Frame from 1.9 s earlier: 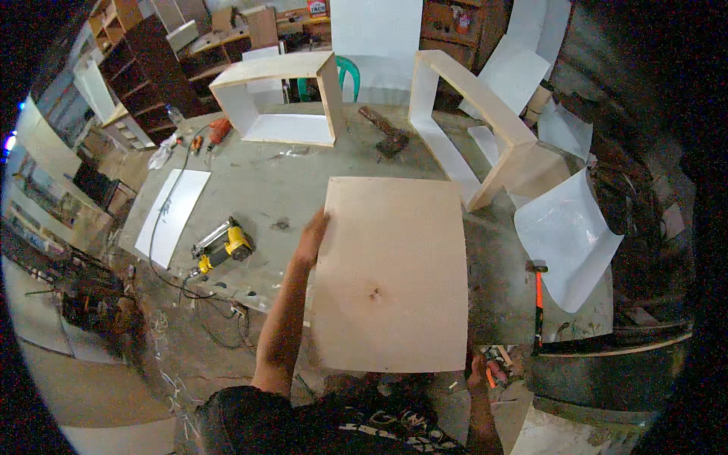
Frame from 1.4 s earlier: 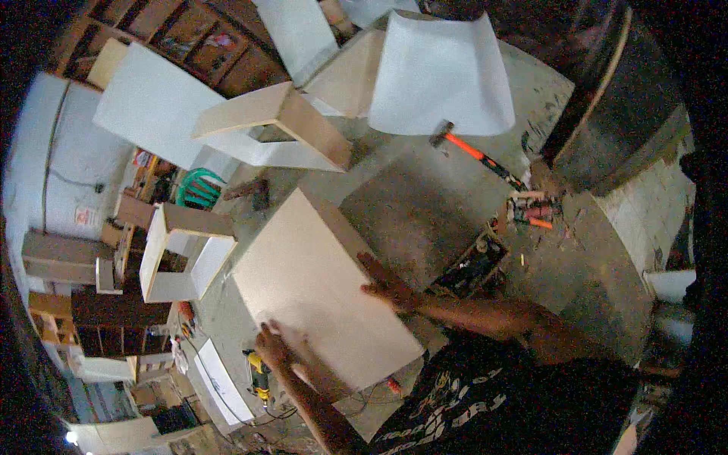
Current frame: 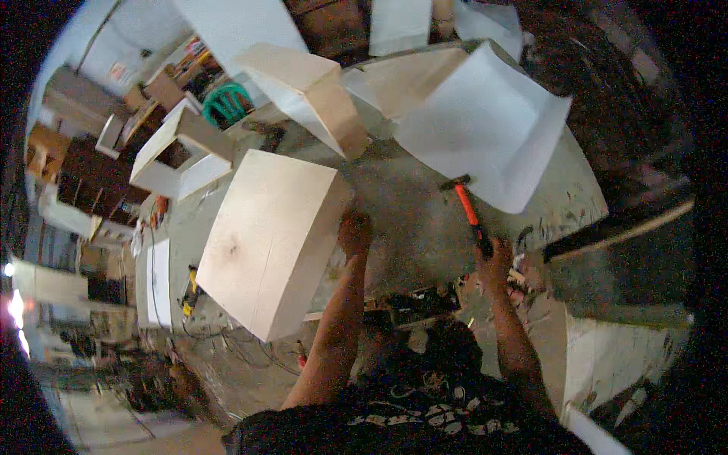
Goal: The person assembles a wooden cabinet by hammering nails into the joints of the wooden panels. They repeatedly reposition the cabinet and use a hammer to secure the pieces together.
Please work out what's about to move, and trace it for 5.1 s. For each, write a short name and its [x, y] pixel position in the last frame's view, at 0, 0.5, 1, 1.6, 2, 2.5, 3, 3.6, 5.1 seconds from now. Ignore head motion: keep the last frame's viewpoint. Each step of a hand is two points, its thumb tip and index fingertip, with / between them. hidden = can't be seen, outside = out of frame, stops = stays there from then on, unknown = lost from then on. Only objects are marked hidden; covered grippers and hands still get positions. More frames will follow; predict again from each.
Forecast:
orange-handled hammer: [469, 208] [472, 210] [409, 259] [341, 270] [354, 265] [325, 264] [319, 271] [353, 275] [348, 257]
left hand: [367, 216]/[361, 212] [371, 206]/[369, 206] [281, 214]/[282, 204] [297, 197]/[303, 191] [301, 196]/[307, 190] [303, 195]/[308, 187] [302, 194]/[308, 189] [306, 212]/[309, 210] [310, 245]/[290, 205]
right hand: [478, 248]/[493, 236] [475, 246]/[483, 234] [419, 300]/[418, 291] [334, 290]/[340, 289] [341, 283]/[339, 279] [315, 284]/[314, 286] [307, 292]/[307, 297] [357, 299]/[362, 287] [349, 282]/[356, 269]

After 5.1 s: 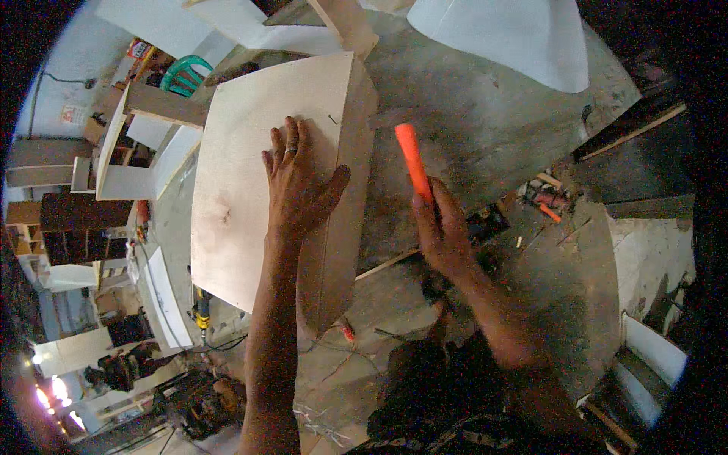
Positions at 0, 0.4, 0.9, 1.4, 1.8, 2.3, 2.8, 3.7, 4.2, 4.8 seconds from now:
orange-handled hammer: [413, 162] [373, 178] [381, 183] [386, 181] [381, 99] [378, 63] [382, 65] [595, 219] [575, 288] [584, 293]
left hand: [340, 171]/[297, 123] [335, 173]/[303, 125] [339, 172]/[311, 127] [344, 170]/[318, 128] [351, 167]/[323, 123] [353, 162]/[324, 121] [353, 163]/[324, 122] [331, 158]/[320, 120] [328, 91]/[312, 75] [425, 153]/[415, 155]
right hand: [415, 206]/[417, 188] [375, 206]/[372, 197] [381, 212]/[376, 205] [385, 209]/[385, 203] [414, 135]/[416, 107] [402, 107]/[409, 89] [403, 108]/[416, 97] [582, 240]/[578, 236] [571, 301]/[570, 302] [576, 302]/[575, 301]

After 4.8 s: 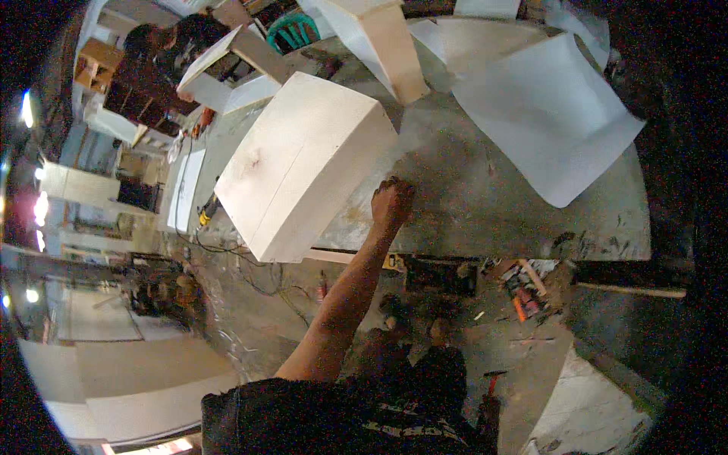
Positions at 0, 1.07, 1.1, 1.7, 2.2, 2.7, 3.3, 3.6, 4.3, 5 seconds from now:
orange-handled hammer: [493, 387] [506, 335] [509, 335] [487, 322] [445, 226] [429, 245] [362, 258] [351, 266] [375, 288] [317, 212]
left hand: [409, 193]/[403, 191] [405, 181]/[404, 180] [402, 184]/[402, 184] [361, 192]/[371, 185] [380, 246]/[388, 244] [388, 285]/[392, 280] [336, 299]/[338, 299] [328, 300]/[336, 291] [318, 189]/[321, 185] [319, 187]/[324, 181]
right hand: [480, 388]/[481, 388] [509, 364]/[513, 361] [509, 364]/[513, 360] [485, 346]/[491, 342] [420, 285]/[436, 269] [398, 286]/[427, 267] [342, 295]/[368, 282] [340, 301]/[360, 288] [354, 333]/[362, 326] [326, 266]/[346, 246]

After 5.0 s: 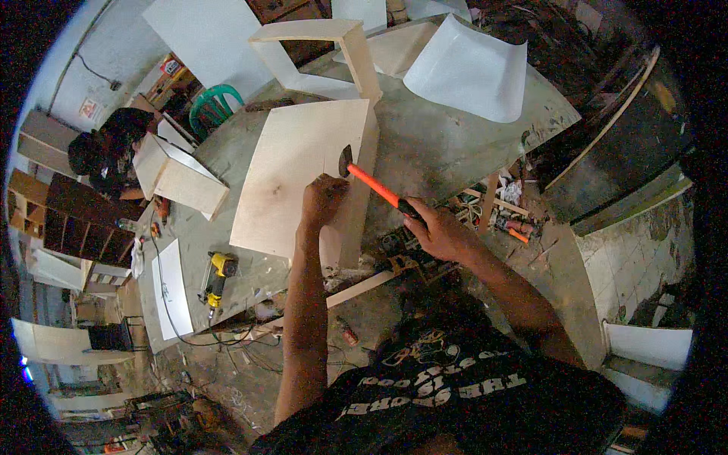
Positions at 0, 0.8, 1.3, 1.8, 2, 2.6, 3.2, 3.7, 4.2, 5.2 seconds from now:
orange-handled hammer: [374, 185] [367, 185] [381, 184] [378, 172] [385, 157] [413, 171] [374, 172] [368, 168] [370, 150] [433, 126]
left hand: [343, 190]/[344, 184] [343, 187]/[341, 185] [354, 221]/[331, 206] [357, 221]/[338, 206] [355, 220]/[336, 206] [358, 196]/[345, 185] [355, 202]/[314, 192] [353, 204]/[311, 192] [356, 203]/[313, 192] [365, 220]/[340, 218]
right hand: [407, 222]/[409, 202] [403, 219]/[402, 200] [415, 219]/[416, 197] [413, 206]/[415, 185] [421, 202]/[423, 180] [439, 215]/[438, 206] [416, 194]/[409, 180] [417, 185]/[408, 172] [414, 181]/[409, 170] [457, 164]/[460, 164]

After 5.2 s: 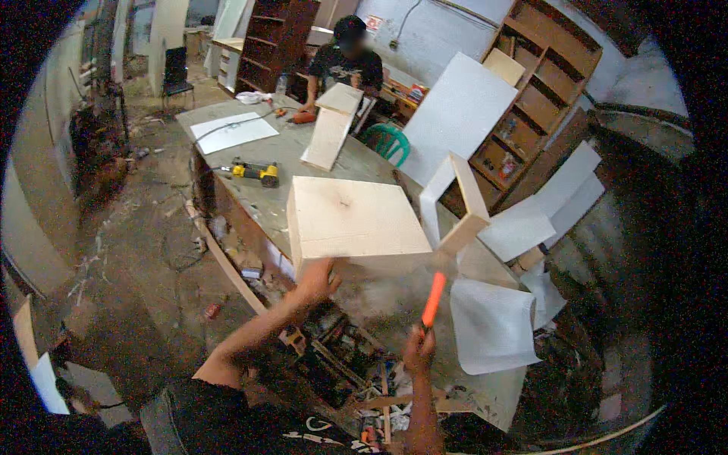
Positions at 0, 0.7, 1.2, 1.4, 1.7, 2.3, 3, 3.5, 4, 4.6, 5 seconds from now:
orange-handled hammer: [433, 298] [381, 357] [343, 319] [346, 308] [371, 284] [340, 282] [352, 274] [355, 267] [380, 278] [375, 286] [450, 332]
left hand: [341, 278]/[337, 258] [353, 366]/[361, 361] [297, 345]/[308, 341] [301, 338]/[314, 332] [325, 283]/[331, 280] [329, 251]/[336, 249] [332, 257]/[343, 252] [325, 271]/[335, 239] [329, 275]/[339, 243] [327, 274]/[337, 243] [309, 267]/[312, 263]
right hand: [414, 327]/[414, 333] [347, 377]/[359, 377] [315, 342]/[327, 344] [319, 330]/[330, 332] [345, 308]/[351, 312] [329, 314]/[343, 314] [345, 304]/[359, 303] [351, 301]/[367, 296] [360, 302]/[377, 297] [378, 307]/[387, 306] [467, 338]/[473, 338]

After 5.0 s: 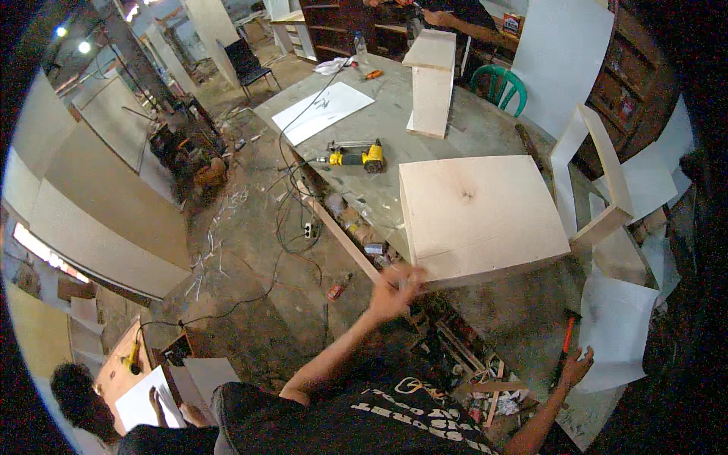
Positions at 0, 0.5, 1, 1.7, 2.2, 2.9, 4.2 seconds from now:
plywood cabinet box with back panel: [480, 218] [469, 206] [469, 178] [493, 186] [493, 238] [455, 210] [449, 254]
left hand: [416, 281]/[422, 272] [408, 191]/[407, 181] [431, 143]/[423, 151] [427, 171]/[430, 174] [398, 233]/[401, 237] [355, 160]/[361, 151] [388, 301]/[402, 288]
right hand: [584, 345]/[590, 343] [557, 270]/[554, 264] [570, 303]/[569, 302] [605, 223]/[608, 241] [591, 263]/[587, 288] [535, 281]/[541, 288] [398, 308]/[415, 305]

